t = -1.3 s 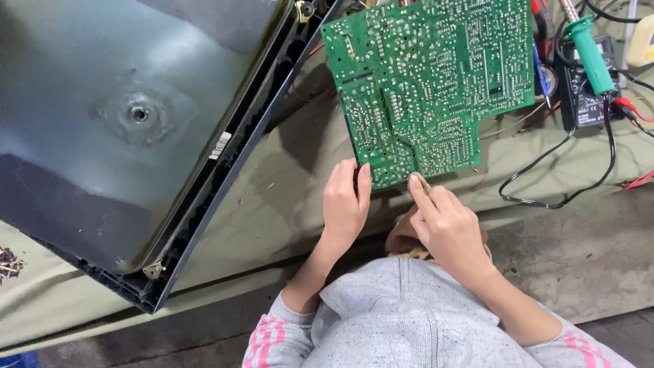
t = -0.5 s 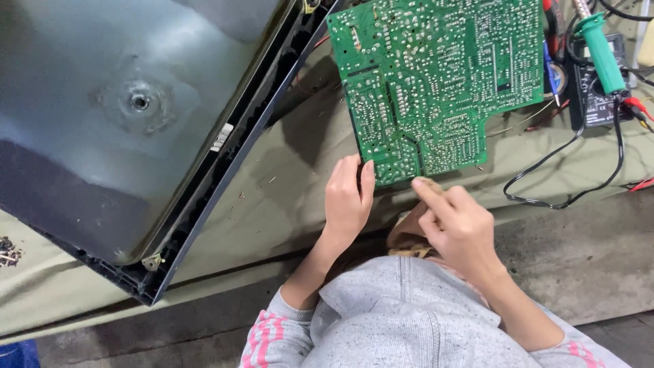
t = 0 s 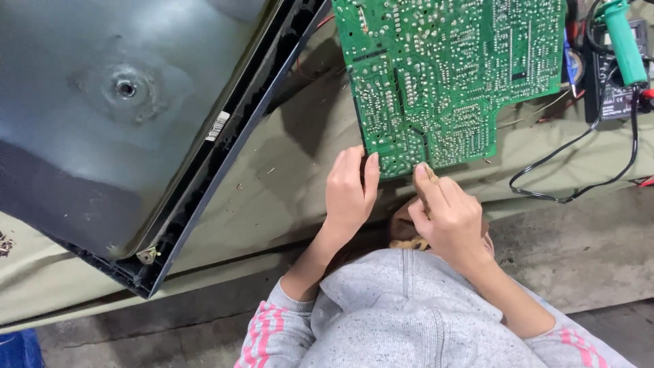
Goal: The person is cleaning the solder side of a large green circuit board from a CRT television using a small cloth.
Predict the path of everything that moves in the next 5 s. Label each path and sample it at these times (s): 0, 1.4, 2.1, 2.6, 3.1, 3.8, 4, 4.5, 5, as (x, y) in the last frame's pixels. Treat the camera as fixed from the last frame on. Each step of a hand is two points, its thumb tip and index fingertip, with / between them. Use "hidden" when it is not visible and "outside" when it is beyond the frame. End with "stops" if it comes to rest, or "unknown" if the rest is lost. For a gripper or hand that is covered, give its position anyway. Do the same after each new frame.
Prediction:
right hand: (424, 193)/(416, 172) (424, 185)/(404, 169) (421, 189)/(410, 169) (412, 185)/(399, 167) (425, 186)/(409, 171) (422, 186)/(408, 171) (419, 187)/(404, 173) (409, 183)/(407, 180) (428, 179)/(415, 169)

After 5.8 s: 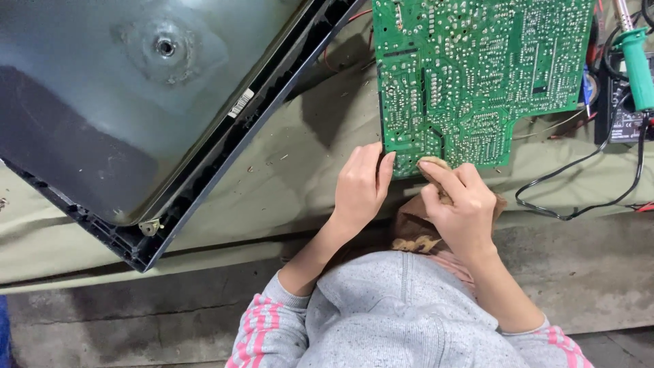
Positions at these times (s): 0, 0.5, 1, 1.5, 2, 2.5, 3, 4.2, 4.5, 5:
right hand: (437, 180)/(424, 168) (426, 182)/(412, 169) (431, 178)/(419, 170) (431, 185)/(421, 177) (431, 192)/(419, 180) (435, 192)/(425, 180) (446, 188)/(437, 176) (445, 171)/(438, 152) (438, 160)/(433, 140) (437, 162)/(432, 140)

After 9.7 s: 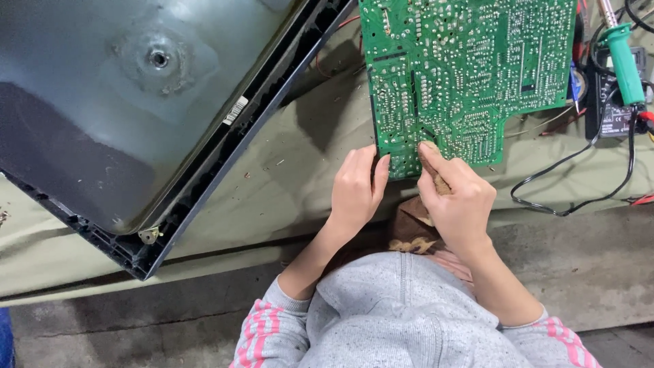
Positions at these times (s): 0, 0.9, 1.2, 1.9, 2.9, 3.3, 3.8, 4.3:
brown and tan cloth: (416, 217) (420, 213) (421, 213) (489, 206) (510, 208) (521, 215) (514, 205) (514, 199)
left hand: (388, 159)/(380, 152) (389, 158)/(383, 152) (389, 159)/(382, 151) (382, 157)/(380, 158) (439, 179)/(444, 173) (491, 156)/(513, 130) (490, 153)/(509, 127) (492, 152)/(511, 125)
right hand: (424, 167)/(418, 151) (433, 157)/(420, 148) (439, 157)/(425, 149) (540, 154)/(531, 143) (509, 136)/(515, 120) (529, 160)/(515, 135) (527, 160)/(514, 138) (522, 152)/(519, 127)

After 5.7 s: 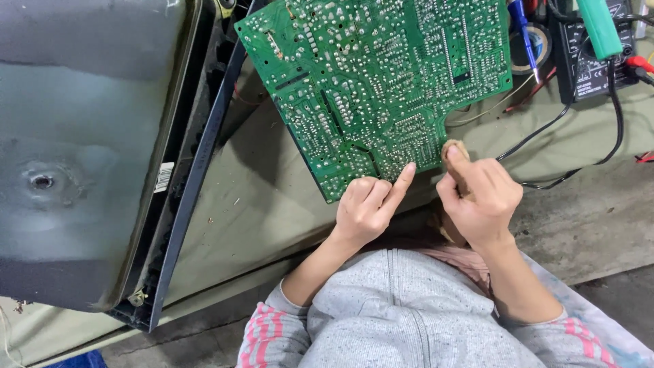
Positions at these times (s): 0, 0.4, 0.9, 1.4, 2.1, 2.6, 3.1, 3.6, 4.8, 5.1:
brown and tan cloth: (455, 210) (455, 210) (454, 211) (451, 211) (447, 189) (446, 187) (435, 192) (449, 188) stops
right hand: (458, 166)/(451, 154) (470, 171)/(452, 160) (471, 174)/(459, 166) (458, 178)/(446, 168) (446, 164)/(434, 152) (441, 165)/(434, 149) (429, 170)/(418, 157) (447, 162)/(434, 147) (452, 163)/(438, 148) (445, 163)/(432, 149)

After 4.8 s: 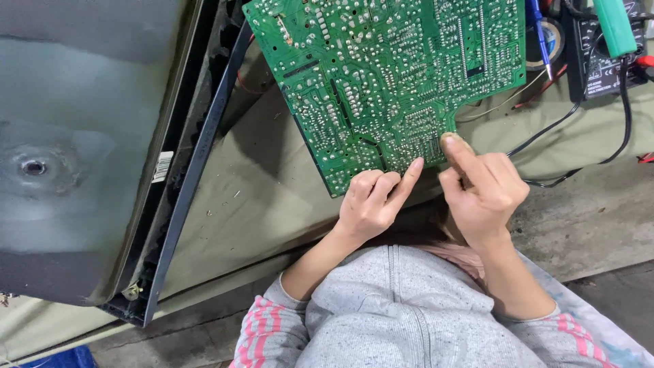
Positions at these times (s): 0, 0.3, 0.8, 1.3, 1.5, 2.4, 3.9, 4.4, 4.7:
brown and tan cloth: (461, 184) (456, 184) (461, 165) (469, 139) (464, 157) (467, 157) (466, 164) (470, 159) (485, 167)
right hand: (461, 159)/(449, 144) (454, 159)/(442, 144) (461, 150)/(451, 131) (466, 149)/(449, 116) (463, 169)/(443, 137) (466, 170)/(448, 138) (466, 179)/(444, 146) (471, 173)/(449, 140) (476, 180)/(462, 152)

